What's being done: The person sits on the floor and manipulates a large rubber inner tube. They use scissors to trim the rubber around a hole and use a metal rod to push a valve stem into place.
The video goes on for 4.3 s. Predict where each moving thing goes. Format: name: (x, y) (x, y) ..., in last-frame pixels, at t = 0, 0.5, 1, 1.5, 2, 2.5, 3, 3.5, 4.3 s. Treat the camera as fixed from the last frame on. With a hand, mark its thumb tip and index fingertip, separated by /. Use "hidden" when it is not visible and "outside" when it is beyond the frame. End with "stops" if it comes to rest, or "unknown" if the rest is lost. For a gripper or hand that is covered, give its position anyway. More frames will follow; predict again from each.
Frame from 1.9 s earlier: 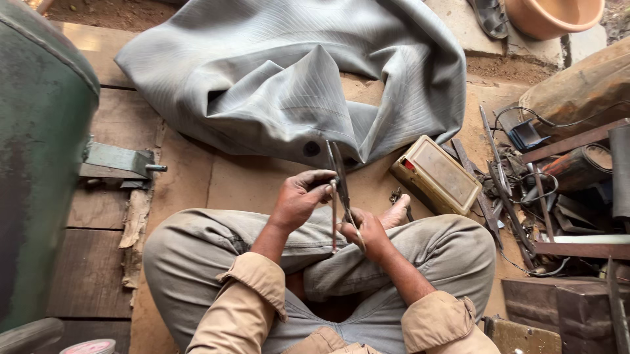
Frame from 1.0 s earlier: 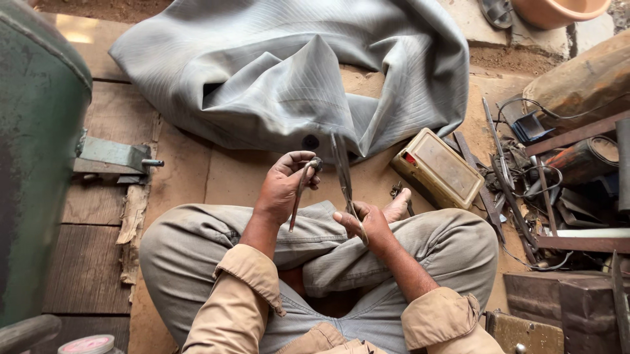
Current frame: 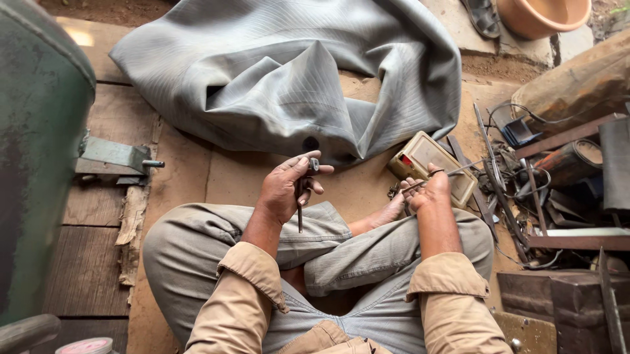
brass-handled metal scissors: (441, 176) (438, 172) (437, 177) (437, 177) (437, 177) (437, 177) (443, 179) (445, 177) (396, 177)
bent metal valve stem: (301, 192) (287, 180) (268, 173) (282, 173) (291, 176) (303, 165) (296, 157) (293, 166) (295, 179)
left hand: (302, 159)/(318, 154) (281, 143)/(293, 147) (262, 143)/(269, 139) (274, 138)/(287, 137) (296, 154)/(301, 142) (306, 163)/(295, 141) (299, 152)/(291, 134) (294, 155)/(302, 149) (292, 151)/(301, 154)
right hand: (433, 164)/(413, 174) (387, 159)/(385, 154) (303, 206)/(308, 204) (394, 46)/(395, 48) (368, 162)/(369, 158) (389, 153)/(394, 151) (418, 164)/(429, 174) (432, 162)/(426, 166) (372, 172)/(381, 179)

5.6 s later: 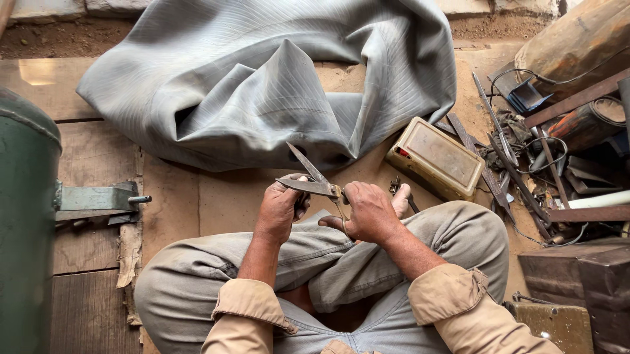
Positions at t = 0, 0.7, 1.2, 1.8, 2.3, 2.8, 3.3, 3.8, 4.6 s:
brass-handled metal scissors: (330, 191) (332, 182) (331, 188) (329, 190) (331, 186) (331, 187) (341, 178) (342, 170) (337, 173)
bent metal valve stem: (299, 200) (295, 194) (292, 192) (285, 198) (273, 190) (274, 188) (276, 189) (279, 186) (286, 191)
left hand: (302, 177)/(309, 181) (295, 177)/(304, 179) (304, 189)/(308, 174) (309, 201)/(311, 183) (293, 193)/(293, 170) (294, 190)/(291, 170) (298, 185)/(292, 174) (301, 186)/(294, 167) (292, 178)/(298, 172)
right hand: (321, 223)/(349, 200) (326, 217)/(355, 204) (324, 223)/(348, 199) (327, 222)/(348, 198) (328, 215)/(353, 201) (329, 221)/(353, 196) (332, 210)/(356, 196) (334, 200)/(354, 192) (330, 202)/(344, 194)

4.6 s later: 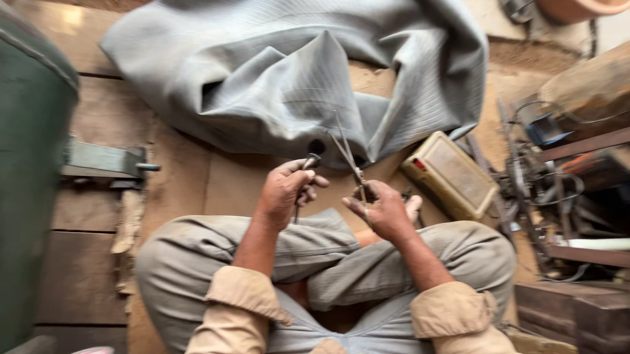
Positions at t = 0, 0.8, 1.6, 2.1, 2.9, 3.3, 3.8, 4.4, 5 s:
brass-handled metal scissors: (356, 173) (361, 176) (408, 169) (487, 153) (504, 211) hidden hidden hidden hidden
bent metal valve stem: (302, 185) (311, 196) (288, 175) (291, 176) (303, 182) (322, 182) (350, 150) (326, 187) (367, 144)
left hand: (310, 172)/(316, 167) (300, 165)/(302, 186) (281, 161)/(295, 154) (291, 166)/(294, 155) (301, 168)/(303, 160) (322, 177)/(320, 169) (322, 184)/(320, 167) (321, 185)/(315, 165) (299, 150)/(317, 115)
right hand: (343, 202)/(358, 195) (347, 204)/(358, 201) (394, 167)/(389, 178) (470, 144)/(446, 153) (509, 227)/(525, 226) (352, 196)/(357, 185) (352, 159)/(353, 156) (340, 193)/(332, 188) (365, 151)/(363, 147)

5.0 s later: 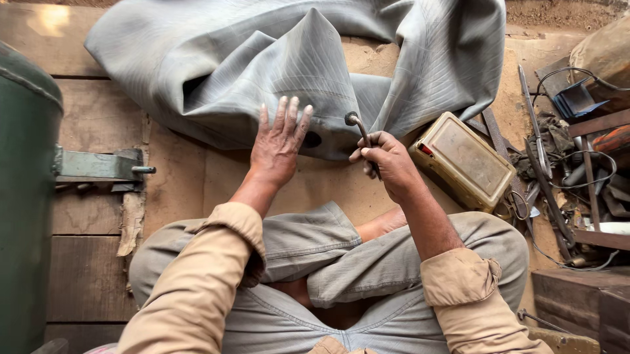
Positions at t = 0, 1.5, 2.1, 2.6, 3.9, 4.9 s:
large grey rubber inner tube: (297, 57) (267, 59) (282, 57) (296, 51) (271, 56) (280, 48)
bent metal valve stem: (365, 140) (322, 132) (319, 135) (318, 130) (306, 137) (299, 136)
left hand: (289, 146)/(308, 106) (299, 130)/(300, 126) (293, 133)/(293, 125) (288, 118)/(284, 158) (250, 124)/(276, 146) (261, 120)/(266, 116)
right hand: (364, 148)/(361, 142) (318, 126)/(320, 130) (311, 133)/(327, 133) (309, 129)/(318, 129) (298, 143)/(309, 136) (289, 131)/(300, 138)

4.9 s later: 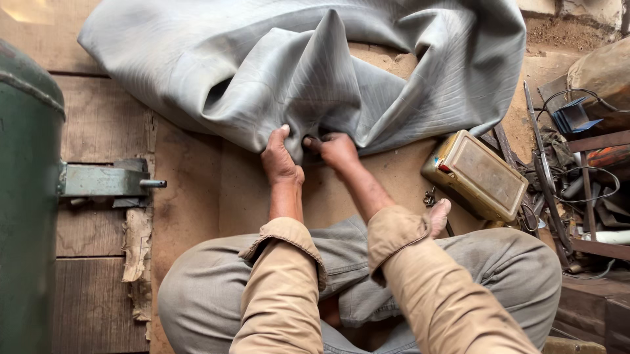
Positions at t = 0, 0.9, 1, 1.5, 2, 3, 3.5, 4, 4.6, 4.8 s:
large grey rubber inner tube: (310, 61) (305, 67) (296, 65) (300, 71) (301, 65) (325, 48) (304, 103) (312, 127) (334, 48) (341, 43)
bent metal valve stem: (315, 145) (343, 145) (362, 146) (429, 162) (463, 144) (385, 158) (407, 153) (446, 143) (388, 146) (391, 138)
rectangular yellowish tin box: (476, 176) (476, 176) (476, 176) (485, 171) (491, 183) (546, 194) stops
left hand: (283, 129)/(286, 125) (279, 129)/(284, 128) (279, 131)/(284, 127) (270, 129)/(273, 128) (262, 126)/(262, 133) (309, 158)/(282, 148) (291, 133)/(233, 105) (281, 228)/(248, 207) (330, 157)/(302, 180) (324, 110)/(325, 150)
right hand: (306, 139)/(315, 146) (343, 154)/(350, 157) (364, 154)/(373, 151) (427, 175)/(436, 161) (461, 148)/(472, 143) (383, 169)/(382, 161) (518, 146)/(482, 123) (444, 163)/(440, 141) (384, 150)/(379, 141) (388, 141)/(379, 136)

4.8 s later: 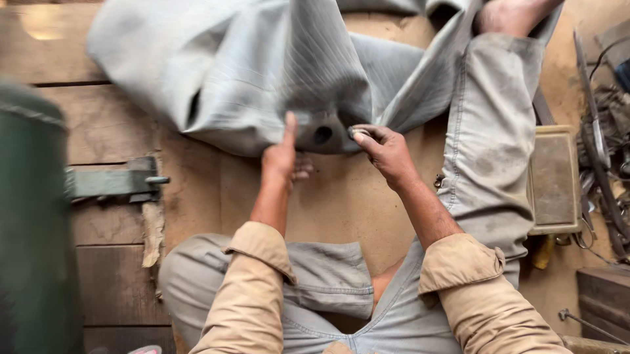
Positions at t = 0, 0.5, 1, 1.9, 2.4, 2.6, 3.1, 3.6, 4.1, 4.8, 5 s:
large grey rubber inner tube: (300, 54) (303, 62) (290, 84) (285, 86) (269, 82) (268, 78) (284, 80) (291, 74) (282, 80) stops
bent metal valve stem: (360, 134) (358, 135) (338, 155) (323, 165) (317, 144) (319, 141) (321, 141) (318, 137) (319, 144) (322, 162) (321, 161)
left hand: (292, 115)/(304, 148) (289, 107)/(295, 122) (291, 142)/(300, 151) (301, 145)/(299, 164) (291, 145)/(292, 161) (292, 143)/(293, 162) (290, 151)/(279, 172) (259, 133)/(277, 137) (265, 124)/(275, 119) (252, 130)/(266, 122) (254, 128)/(267, 122)
right hand: (355, 137)/(351, 132) (358, 134)/(353, 133) (341, 157)/(336, 153) (320, 169)/(324, 161) (308, 149)/(325, 145) (312, 140)/(323, 147) (319, 137)/(322, 146) (316, 131)/(322, 141) (315, 138)/(330, 145) (332, 145)/(320, 161) (330, 147)/(320, 164)

